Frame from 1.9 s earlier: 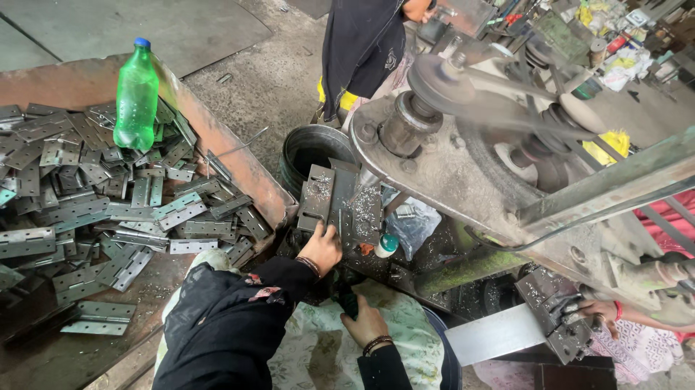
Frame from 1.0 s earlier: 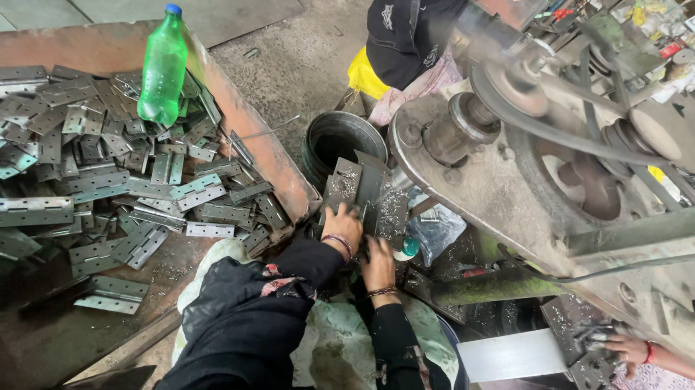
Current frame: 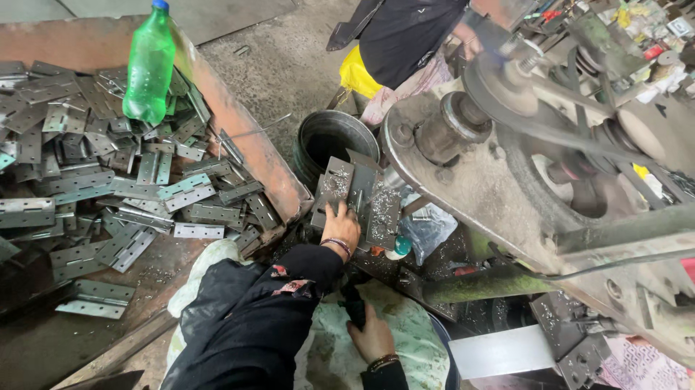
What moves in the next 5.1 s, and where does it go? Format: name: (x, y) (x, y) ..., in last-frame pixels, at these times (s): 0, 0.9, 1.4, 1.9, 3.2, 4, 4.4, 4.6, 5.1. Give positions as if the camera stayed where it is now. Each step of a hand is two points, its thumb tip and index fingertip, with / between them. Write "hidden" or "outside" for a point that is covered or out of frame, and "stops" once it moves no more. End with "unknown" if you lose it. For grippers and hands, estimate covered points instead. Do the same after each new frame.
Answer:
steel butt hinge: (356, 206) (358, 195) (358, 187) (355, 188) (364, 187) (364, 187) (364, 187) (364, 187) hidden
steel butt hinge: (126, 247) (126, 247) (126, 247) (126, 247) (130, 245) (374, 220) (356, 213) (354, 213) (350, 211)
metal lever with dark green grip: (354, 305) (341, 319) (346, 312) (355, 309) (358, 304) (346, 306) (344, 300) (344, 301) (329, 313)
left hand: (355, 231)/(352, 222) (356, 218)/(352, 208) (358, 219)/(353, 208) (355, 213)/(351, 200) (133, 269)/(109, 256) (347, 246)/(365, 234) (329, 238)/(336, 221) (333, 233)/(332, 221) (333, 229)/(327, 223)
right hand: (349, 326)/(367, 302) (335, 331)/(354, 314) (340, 327)/(359, 308) (349, 325)/(366, 305) (352, 317)/(368, 295) (340, 323)/(358, 300) (337, 319)/(353, 304) (335, 319)/(351, 308) (325, 325)/(344, 304)

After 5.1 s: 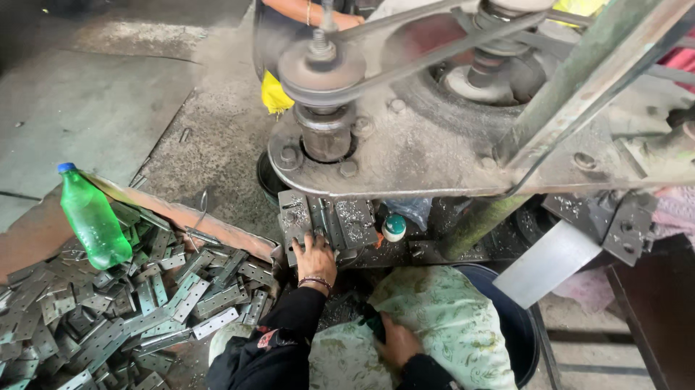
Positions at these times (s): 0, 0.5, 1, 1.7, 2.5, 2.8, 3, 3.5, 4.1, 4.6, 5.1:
steel butt hinge: (326, 230) (323, 218) (320, 210) (323, 208) (321, 213) (328, 235) (328, 233) (347, 239) (328, 233) (329, 222) (329, 216)
metal lever with dark green grip: (374, 322) (372, 310) (373, 309) (374, 308) (374, 308) (374, 307) stops
left hand: (329, 249)/(323, 246) (327, 242)/(322, 230) (326, 231)/(320, 224) (329, 233)/(323, 226) (331, 239)/(322, 234) (335, 260)/(330, 251) (333, 262)/(330, 250) (328, 240)/(324, 232) (334, 249)/(323, 238) (333, 238)/(327, 237) (334, 233)/(326, 232)
right hand: (375, 334)/(384, 305) (374, 326)/(383, 304) (377, 327)/(383, 302) (378, 328)/(383, 303) (375, 323)/(383, 302) (374, 322)/(383, 301) (375, 324)/(384, 301) (369, 268)/(377, 246) (352, 258)/(342, 241) (378, 324)/(381, 289) (381, 323)/(386, 290)

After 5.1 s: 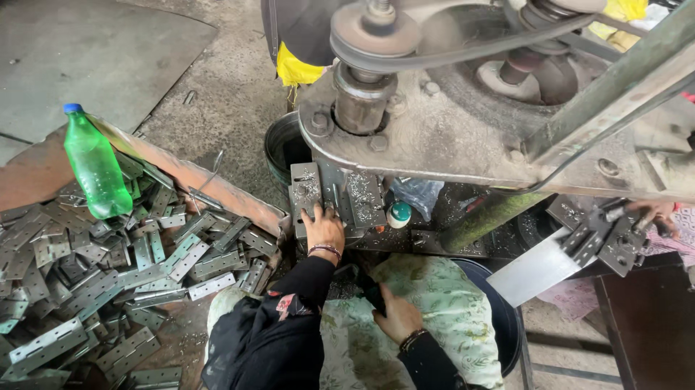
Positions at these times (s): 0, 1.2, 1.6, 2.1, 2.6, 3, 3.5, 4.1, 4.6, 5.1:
steel butt hinge: (336, 205) (333, 192) (330, 192) (331, 190) (334, 177) stops
steel butt hinge: (155, 379) (155, 379) (155, 379) (155, 379) (155, 379) (155, 379) (162, 375) (172, 389) (175, 354) (314, 211)
metal lever with dark green grip: (372, 295) (372, 300) (369, 310) (374, 300) (378, 295) (381, 291) (383, 282) (378, 290) (377, 294) (373, 297)
left hand: (339, 222)/(330, 221) (337, 221)/(332, 208) (331, 213)/(327, 204) (335, 217)/(330, 205) (344, 211)/(336, 199) (240, 270)/(233, 254) (176, 379)/(177, 357) (177, 388)/(178, 360) (175, 354)/(165, 328) (315, 216)/(307, 194)
right hand: (377, 316)/(384, 284) (375, 315)/(383, 291) (369, 324)/(378, 297) (378, 315)/(385, 295) (383, 311)/(390, 288) (385, 306)/(390, 274) (386, 296)/(391, 264) (384, 304)/(388, 275) (381, 310)/(387, 279) (375, 312)/(383, 281)

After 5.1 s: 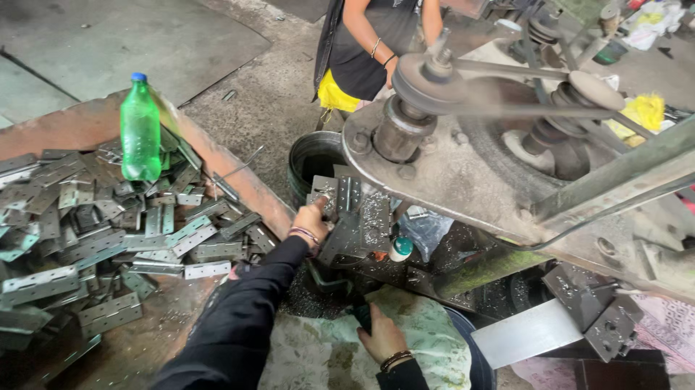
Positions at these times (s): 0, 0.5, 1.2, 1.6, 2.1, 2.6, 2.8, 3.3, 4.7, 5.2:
steel butt hinge: (329, 216) (343, 220) (347, 210) (349, 207) (350, 200) (350, 200) (350, 199) (352, 196) (385, 233) (351, 231)
left hand: (327, 222)/(325, 199) (348, 248)/(350, 232) (351, 241)/(351, 228) (347, 236)/(345, 230) (349, 225)/(345, 219) (347, 232)/(346, 221) (345, 228)/(344, 221) (345, 223)/(344, 214) (359, 235)/(357, 227) (347, 252)/(344, 237)
right hand: (359, 329)/(374, 301) (357, 328)/(372, 300) (354, 345)/(370, 319) (356, 338)/(374, 312) (363, 335)/(378, 309) (356, 336)/(372, 310) (360, 336)/(374, 310) (354, 332)/(370, 308) (391, 252)/(400, 245) (362, 272)/(359, 244)

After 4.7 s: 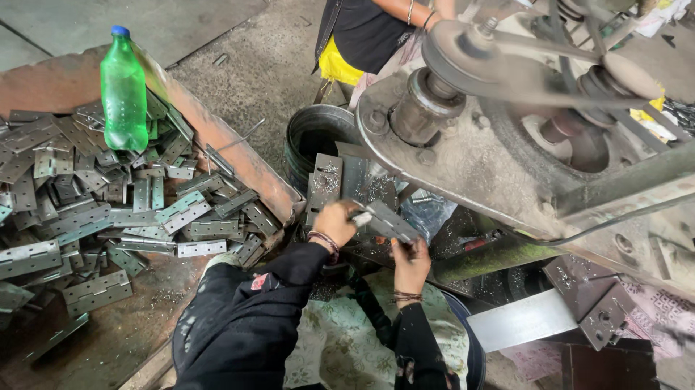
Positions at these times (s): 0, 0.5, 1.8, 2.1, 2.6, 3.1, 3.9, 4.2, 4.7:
steel butt hinge: (389, 222) (353, 219) (350, 196) (350, 191) (350, 180) (352, 182) (353, 177) stops
metal lever with dark green grip: (371, 308) (371, 308) (352, 305) (353, 307) (353, 302) (354, 303) (349, 307) (358, 306) (358, 297)
left hand: (360, 223)/(358, 214) (347, 239)/(344, 223) (351, 219)/(346, 211) (351, 223)/(347, 213) (349, 211)/(345, 206) (351, 226)/(343, 215) (351, 212)/(347, 200) (348, 210)/(345, 194) (125, 294)/(121, 283)
right hand: (393, 241)/(402, 234) (362, 261)/(359, 231) (351, 327)/(368, 293) (354, 327)/(369, 294) (350, 321)/(365, 293) (351, 321)/(369, 296) (349, 320)/(366, 299) (363, 321)/(378, 295) (366, 308)/(379, 283)

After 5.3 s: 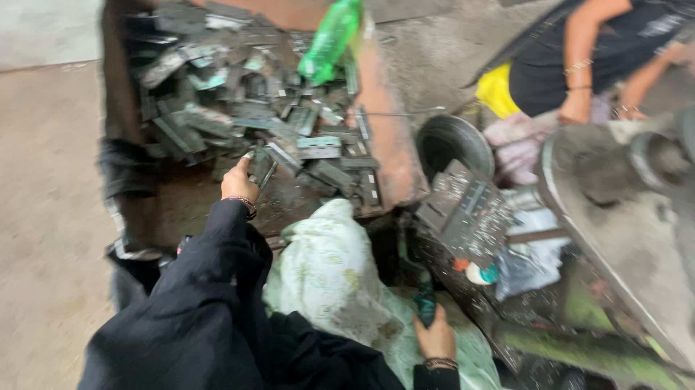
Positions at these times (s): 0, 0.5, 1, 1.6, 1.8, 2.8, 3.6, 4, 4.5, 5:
dark steel butt hinge: (261, 168) (454, 219) (462, 220) (472, 209) (468, 203) (473, 204) (470, 199) (458, 232) (463, 224) (478, 246)
metal lever with dark green grip: (426, 303) (418, 305) (420, 305) (406, 310) (411, 308) (405, 310) (413, 307) (423, 307) (425, 304) (427, 328)
left hand: (249, 180)/(250, 157) (439, 221)/(452, 207) (443, 247)/(442, 238) (451, 240)/(449, 230) (447, 241)/(447, 230) (453, 230)/(452, 220) (456, 220)/(458, 206) (432, 259)/(432, 251) (444, 245)/(449, 236) (442, 220)/(447, 209)
right hand: (415, 317)/(438, 303) (407, 314)/(431, 301) (408, 316)/(431, 303) (392, 318)/(416, 308) (401, 322)/(425, 308) (392, 322)/(414, 309) (402, 319)/(426, 305) (411, 319)/(433, 306) (421, 310)/(442, 297) (471, 267)/(486, 260)

